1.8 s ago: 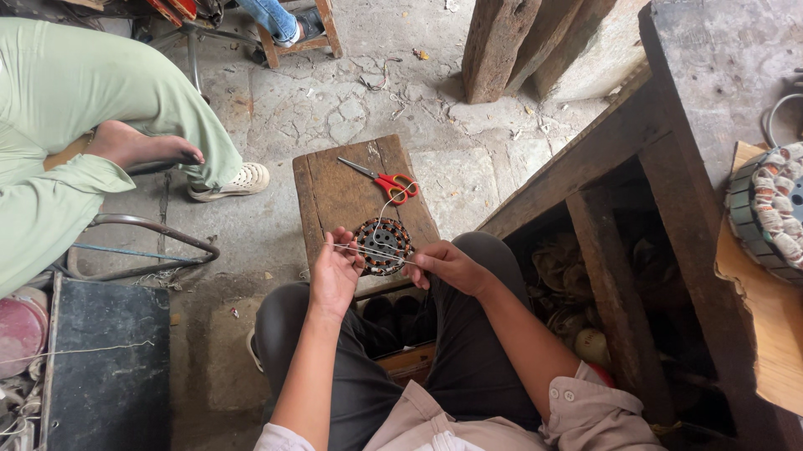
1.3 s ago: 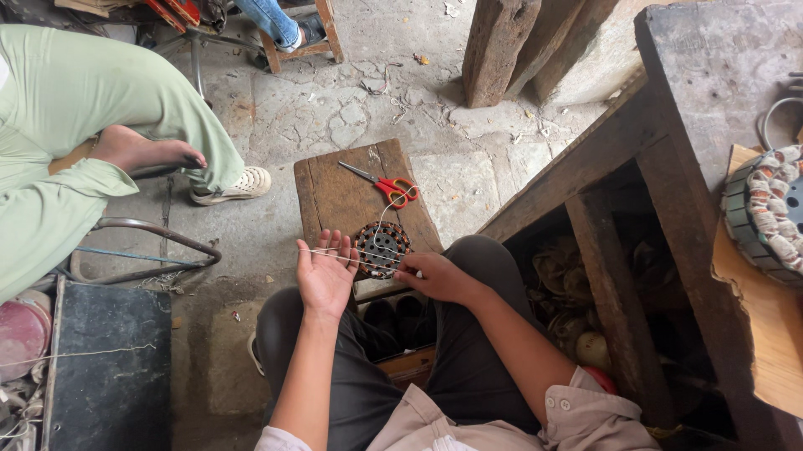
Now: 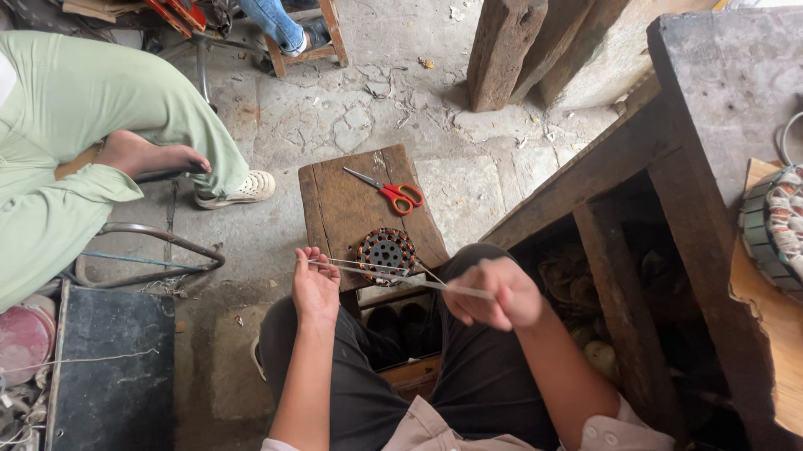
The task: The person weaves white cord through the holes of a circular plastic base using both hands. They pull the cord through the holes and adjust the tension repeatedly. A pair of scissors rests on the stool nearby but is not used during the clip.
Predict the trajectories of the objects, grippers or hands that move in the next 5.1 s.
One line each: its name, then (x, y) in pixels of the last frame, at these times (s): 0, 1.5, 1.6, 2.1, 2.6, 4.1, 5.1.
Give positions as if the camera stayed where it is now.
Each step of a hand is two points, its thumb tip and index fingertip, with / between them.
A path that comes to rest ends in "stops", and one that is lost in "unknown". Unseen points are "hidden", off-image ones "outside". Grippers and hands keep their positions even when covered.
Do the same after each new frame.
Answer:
white cord: (383, 274) (395, 265) (394, 259) (378, 254) (379, 257) (405, 263) (400, 257)
left hand: (295, 252)/(307, 252) (391, 269)/(395, 274) (383, 264)/(390, 271) (353, 250)/(361, 228) (351, 246)/(367, 234) (398, 268)/(405, 276) (390, 259)/(391, 261)
right hand: (513, 295)/(505, 320) (396, 270)/(390, 266) (397, 264)/(395, 267) (392, 271)/(394, 276) (389, 276)/(401, 286) (409, 254)/(415, 274) (405, 257)/(415, 277)

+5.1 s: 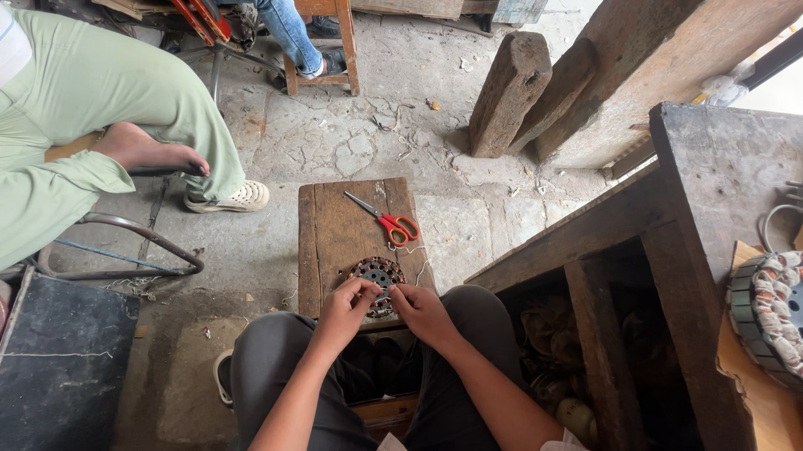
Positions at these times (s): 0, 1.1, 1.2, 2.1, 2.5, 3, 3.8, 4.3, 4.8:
white cord: (388, 288) (386, 286) (385, 286) (370, 281) (373, 282) (374, 280) (373, 288) stops
left hand: (378, 289)/(378, 291) (378, 292)/(378, 284) (378, 291)/(376, 289) (319, 265)/(332, 265) (353, 276)/(353, 271) (353, 277)/(352, 272) (344, 276)/(350, 281) (344, 275)/(351, 276) (343, 277)/(350, 274)
right hand: (392, 289)/(400, 310) (394, 285)/(384, 295) (392, 286)/(386, 298) (446, 258)/(436, 276) (442, 259)/(431, 274) (427, 264)/(420, 278) (414, 275)/(410, 280) (412, 276)/(405, 284) (410, 278)/(404, 284)

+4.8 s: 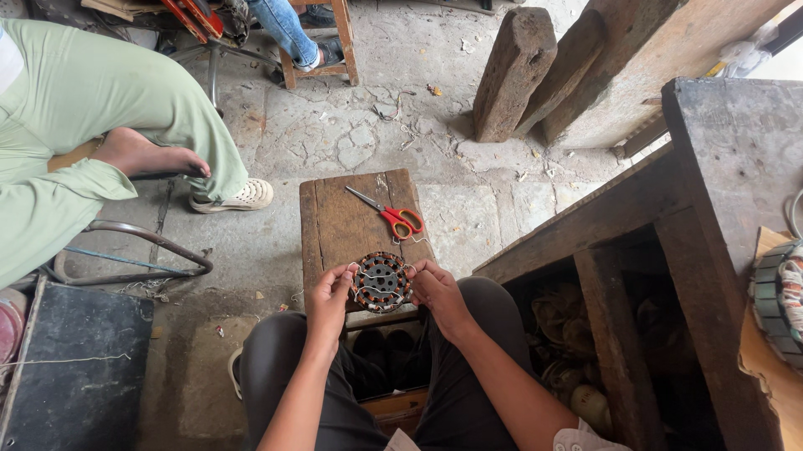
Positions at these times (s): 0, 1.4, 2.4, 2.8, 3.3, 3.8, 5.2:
white cord: (376, 287) (370, 286) (384, 286) (381, 287) (367, 275) (349, 281) (327, 283)
left hand: (349, 273)/(356, 269) (340, 276)/(342, 279) (386, 293)/(387, 280) (374, 290)/(379, 291) (349, 274)/(350, 250) (311, 269)/(284, 255) (374, 281)/(369, 269)
right hand: (416, 271)/(410, 278) (411, 274)/(400, 281) (393, 285)/(392, 300) (394, 282)/(398, 300) (395, 280)/(397, 297) (394, 282)/(399, 298) (388, 293)/(396, 295)

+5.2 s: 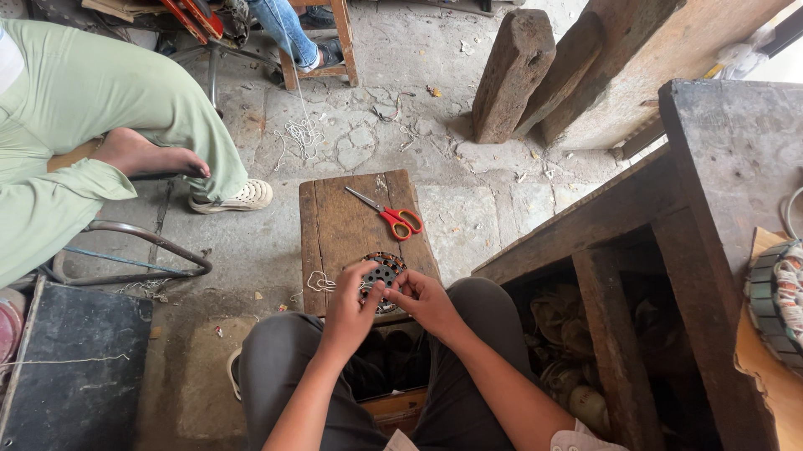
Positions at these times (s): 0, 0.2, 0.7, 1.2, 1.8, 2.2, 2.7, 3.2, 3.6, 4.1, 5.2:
white cord: (326, 283) (332, 285) (359, 286) (350, 286) (346, 285) (346, 286) (346, 284) (344, 285) stops
left hand: (373, 281)/(369, 269) (382, 285)/(380, 295) (348, 269)/(351, 286) (313, 264)/(327, 280) (302, 266)/(316, 277) (302, 267)/(316, 278) (303, 266)/(317, 277) (303, 266)/(316, 277) (297, 266)/(310, 278) (289, 269)/(303, 279) (283, 271)/(298, 278)
right hand: (387, 293)/(395, 296) (389, 290)/(393, 296) (393, 283)/(395, 298) (398, 277)/(398, 292) (408, 269)/(405, 272) (405, 272)/(400, 274) (410, 275)/(407, 266) (414, 272)/(409, 270) (413, 267)/(413, 271) stops

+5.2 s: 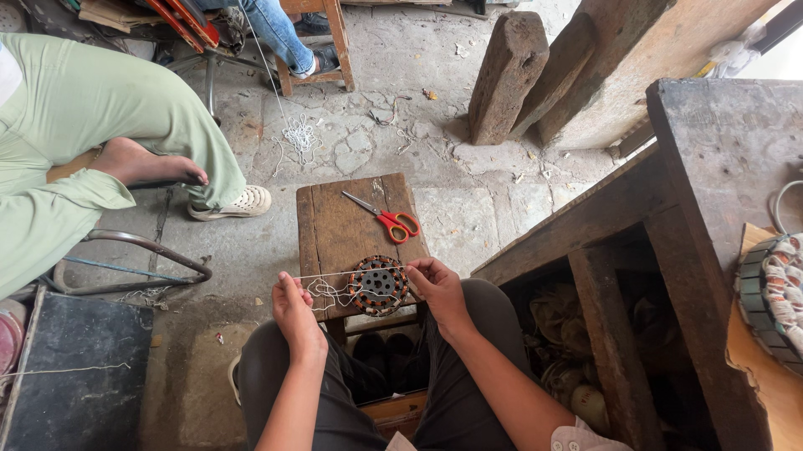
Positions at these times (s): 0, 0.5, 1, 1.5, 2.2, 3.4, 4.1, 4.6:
left hand: (282, 276)/(297, 283) (282, 276)/(296, 283) (284, 275)/(287, 276) (388, 294)/(379, 297) (385, 298)/(379, 296) (374, 288)/(374, 284) (369, 288)/(372, 285) (380, 294)/(380, 289)
right hand: (409, 269)/(408, 269) (412, 266)/(409, 275) (408, 269)/(409, 288) (386, 293)/(393, 298) (389, 288)/(397, 300) (407, 272)/(406, 272) (401, 276)/(399, 277) (388, 297)/(385, 283)

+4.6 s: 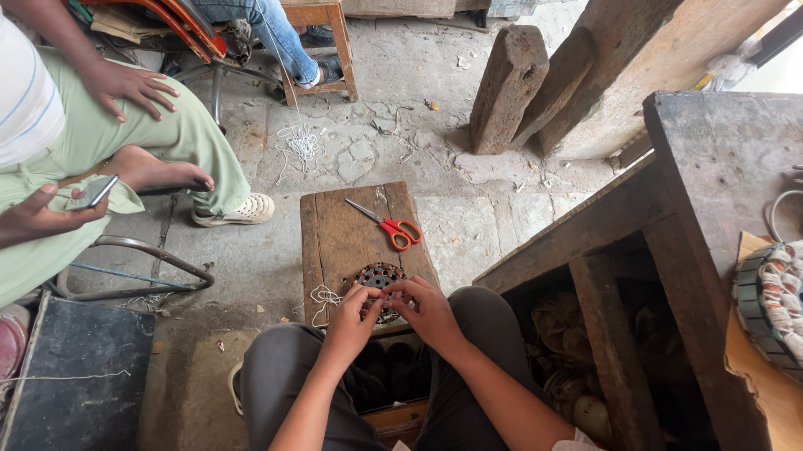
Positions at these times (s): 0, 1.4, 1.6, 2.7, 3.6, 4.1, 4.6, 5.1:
right hand: (390, 304)/(387, 290) (393, 301)/(397, 295) (392, 300)/(390, 296) (392, 301)/(390, 296) (393, 299)/(403, 309) stops

